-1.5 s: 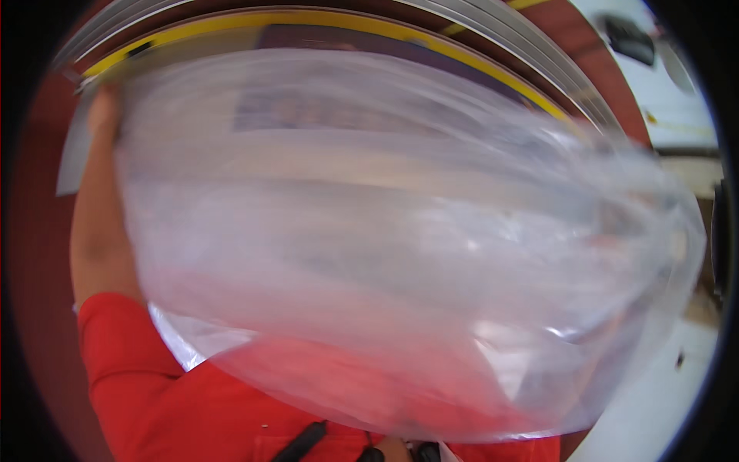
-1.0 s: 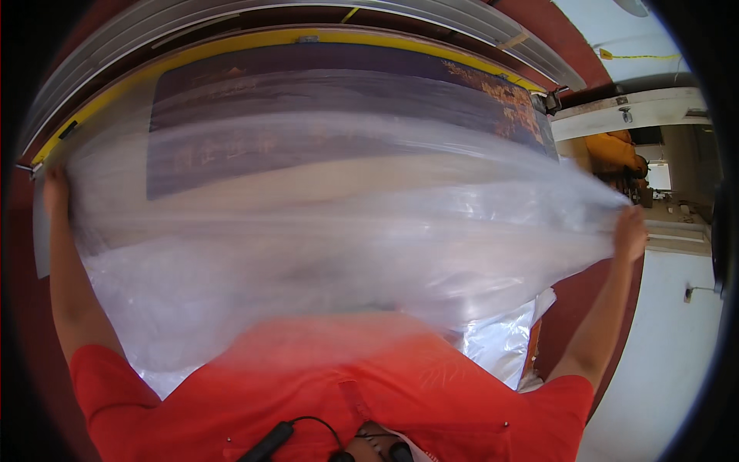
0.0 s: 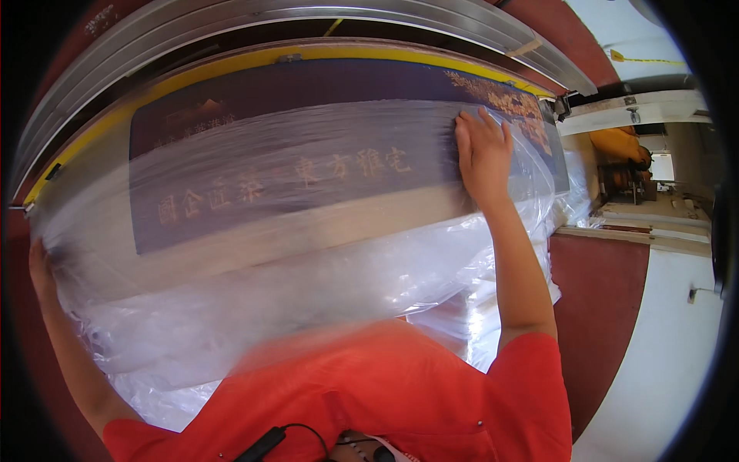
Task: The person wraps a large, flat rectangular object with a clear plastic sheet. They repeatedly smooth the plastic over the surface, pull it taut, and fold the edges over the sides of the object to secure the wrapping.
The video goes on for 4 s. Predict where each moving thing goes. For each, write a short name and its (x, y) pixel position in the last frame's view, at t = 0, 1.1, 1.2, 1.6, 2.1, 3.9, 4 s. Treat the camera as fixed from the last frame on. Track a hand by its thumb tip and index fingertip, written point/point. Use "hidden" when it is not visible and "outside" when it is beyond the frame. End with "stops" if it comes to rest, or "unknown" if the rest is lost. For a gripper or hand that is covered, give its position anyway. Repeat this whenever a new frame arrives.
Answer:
clear plastic sheet: (312, 237) (281, 185) (271, 189) (279, 197) (281, 214) (337, 260) (339, 250)
left hand: (44, 252)/(39, 240) (45, 164)/(51, 171) (36, 183)/(44, 185) (44, 162)/(51, 162) (98, 114)/(96, 110) (72, 167)/(68, 170) (74, 166)/(69, 169)
right hand: (456, 135)/(467, 116) (490, 63)/(491, 77) (494, 64)/(487, 69) (485, 64)/(478, 77) (401, 83)/(398, 86) (620, 203)/(623, 201) (629, 197)/(636, 192)

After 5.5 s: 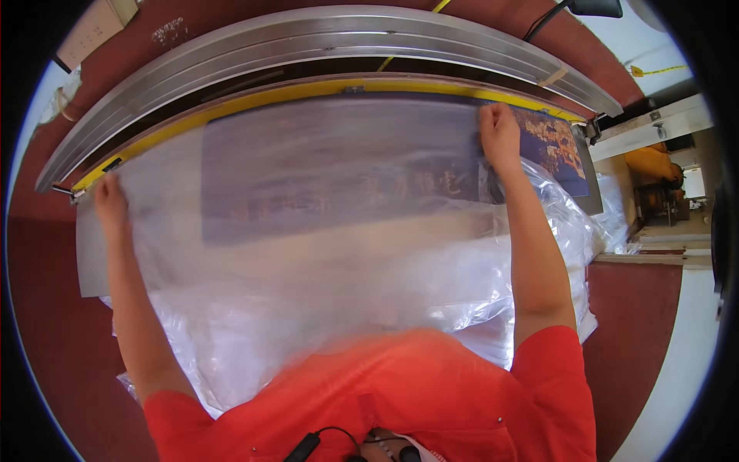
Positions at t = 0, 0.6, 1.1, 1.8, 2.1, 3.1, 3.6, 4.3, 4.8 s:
clear plastic sheet: (323, 231) (329, 215) (339, 221) (342, 326) (379, 341) (429, 255) (371, 251) (317, 253) (306, 290)
left hand: (111, 175)/(119, 181) (128, 143)/(141, 147) (128, 134)/(137, 138) (331, 245)/(323, 229) (390, 265)/(388, 261) (174, 146)/(169, 145) (89, 245)/(86, 244) (102, 213)/(103, 218) (101, 215)/(100, 219)
right hand: (484, 108)/(488, 113) (506, 90)/(502, 97) (486, 85)/(486, 97) (355, 258)/(376, 237) (402, 288)/(403, 271) (631, 242)/(659, 217) (584, 185)/(589, 174) (182, 359)/(143, 342) (616, 258)/(612, 253)

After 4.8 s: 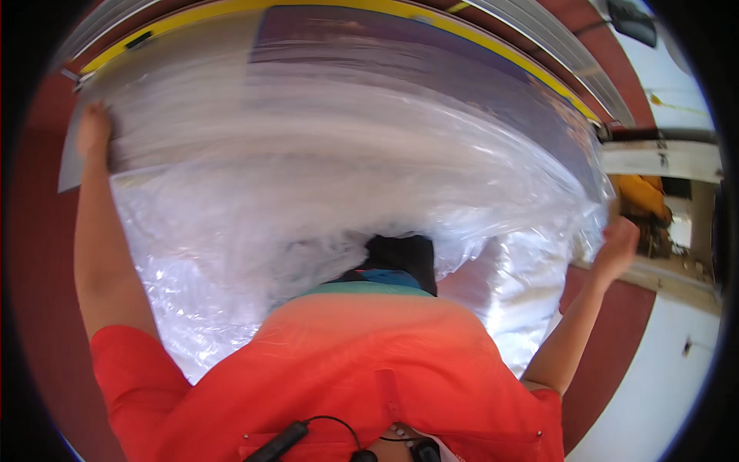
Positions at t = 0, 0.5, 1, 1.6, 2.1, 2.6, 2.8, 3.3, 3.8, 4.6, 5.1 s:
clear plastic sheet: (346, 167) (410, 194) (385, 168) (403, 148) (414, 142) (376, 127) (372, 122) (380, 133) (404, 121) (375, 134) (358, 138)
left hand: (100, 101)/(96, 109) (100, 103)/(96, 111) (98, 112)/(92, 122) (66, 139)/(73, 134) (31, 167)/(40, 159) (143, 33)/(127, 52) (125, 44)/(126, 54) (124, 44)/(132, 46) (79, 92)/(79, 85) (118, 106)/(111, 119) (107, 127)/(102, 136)
right hand: (620, 222)/(616, 219) (643, 249)/(645, 234) (584, 190)/(593, 189) (492, 122)/(507, 98) (520, 84)/(522, 88) (536, 69)/(539, 83) (538, 69)/(537, 83) (546, 72)/(538, 79) (472, 54)/(467, 63) (482, 112)/(499, 87) (449, 131)/(464, 87)

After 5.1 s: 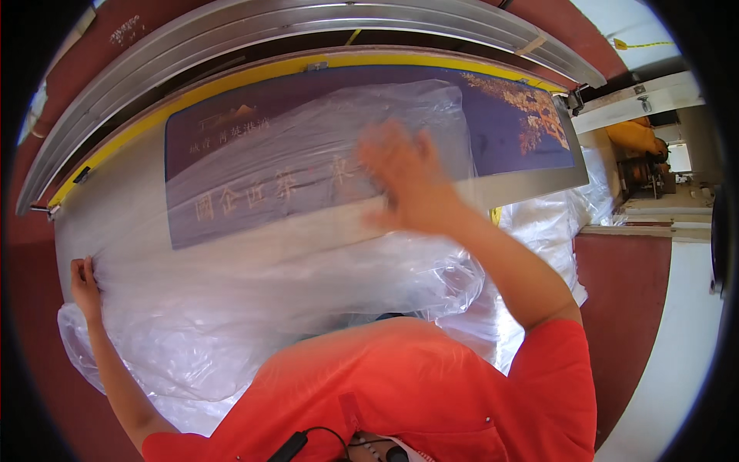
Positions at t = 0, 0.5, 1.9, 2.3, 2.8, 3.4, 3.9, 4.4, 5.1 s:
clear plastic sheet: (283, 237) (292, 239) (284, 201) (253, 224) (273, 215) (207, 306) (208, 331) stops
clear plastic sheet: hidden hidden hidden hidden hidden (523, 265) (523, 265) (523, 265) (552, 260)
left hand: (87, 257)/(86, 264) (77, 286)/(80, 286) (72, 171)/(81, 169) (168, 382)/(171, 382) (259, 258)/(265, 255) (190, 452)/(192, 453) (85, 264)/(75, 255) (290, 136)/(298, 104) (370, 202)/(389, 146)
right hand: (379, 193)/(385, 133) (436, 96)/(449, 87) (479, 62)/(473, 67) (458, 41)/(459, 51) (541, 341)/(521, 321) outside (604, 423)/(606, 434) (497, 221)/(508, 209) (438, 260)/(432, 254)

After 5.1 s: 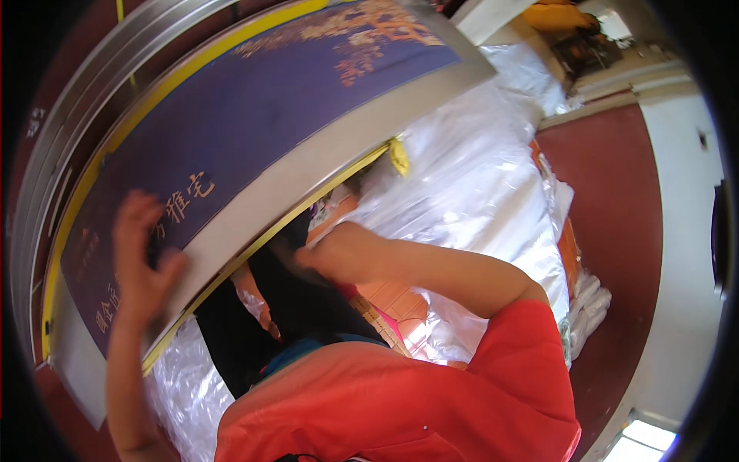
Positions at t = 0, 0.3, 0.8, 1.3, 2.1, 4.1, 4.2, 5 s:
clear plastic sheet: (450, 208) (383, 280) (174, 270) (56, 383) (123, 339) hidden hidden (101, 414)
left hand: (186, 263)/(163, 205) (305, 376)/(294, 362) (84, 411)/(68, 392) unknown
right hand: (322, 263)/(315, 257) (426, 241)/(429, 211) (353, 79)/(358, 43) (362, 54)/(362, 26) (402, 32)/(401, 14) (128, 140)/(162, 152) (103, 159)/(134, 167) (164, 151)/(180, 141)

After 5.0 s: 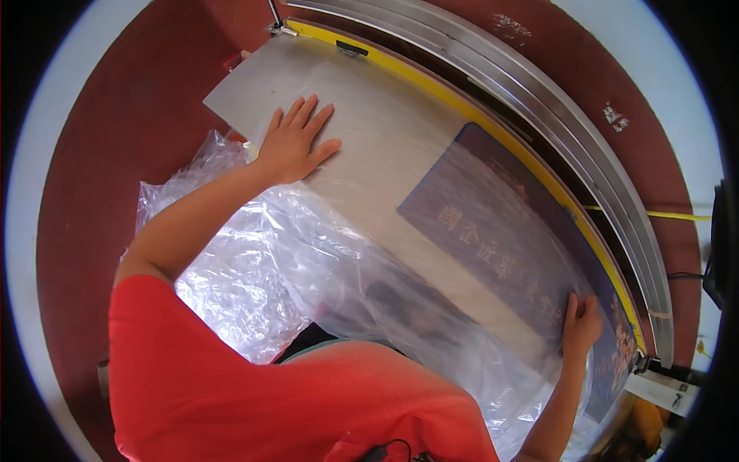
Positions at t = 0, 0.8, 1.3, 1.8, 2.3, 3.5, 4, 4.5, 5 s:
clear plastic sheet: (404, 254) (404, 247) (411, 265) (484, 305) (471, 322) (489, 271) (474, 257) (478, 263) (503, 296)
left hand: (327, 132)/(326, 101) (320, 60)/(315, 74) (309, 61)/(310, 62) (273, 71)/(270, 61) (252, 62)/(248, 59) (296, 28)/(291, 30) (291, 27)/(290, 36) (298, 20)/(304, 28) (440, 89)/(443, 87)
right hand: (578, 297)/(582, 309) (576, 301)/(580, 312) (556, 367)/(559, 367) (609, 457)/(604, 452) (578, 357)/(599, 345) (636, 314)/(631, 319) (634, 315)/(626, 318) (635, 304)/(628, 306) (605, 294)/(601, 291)

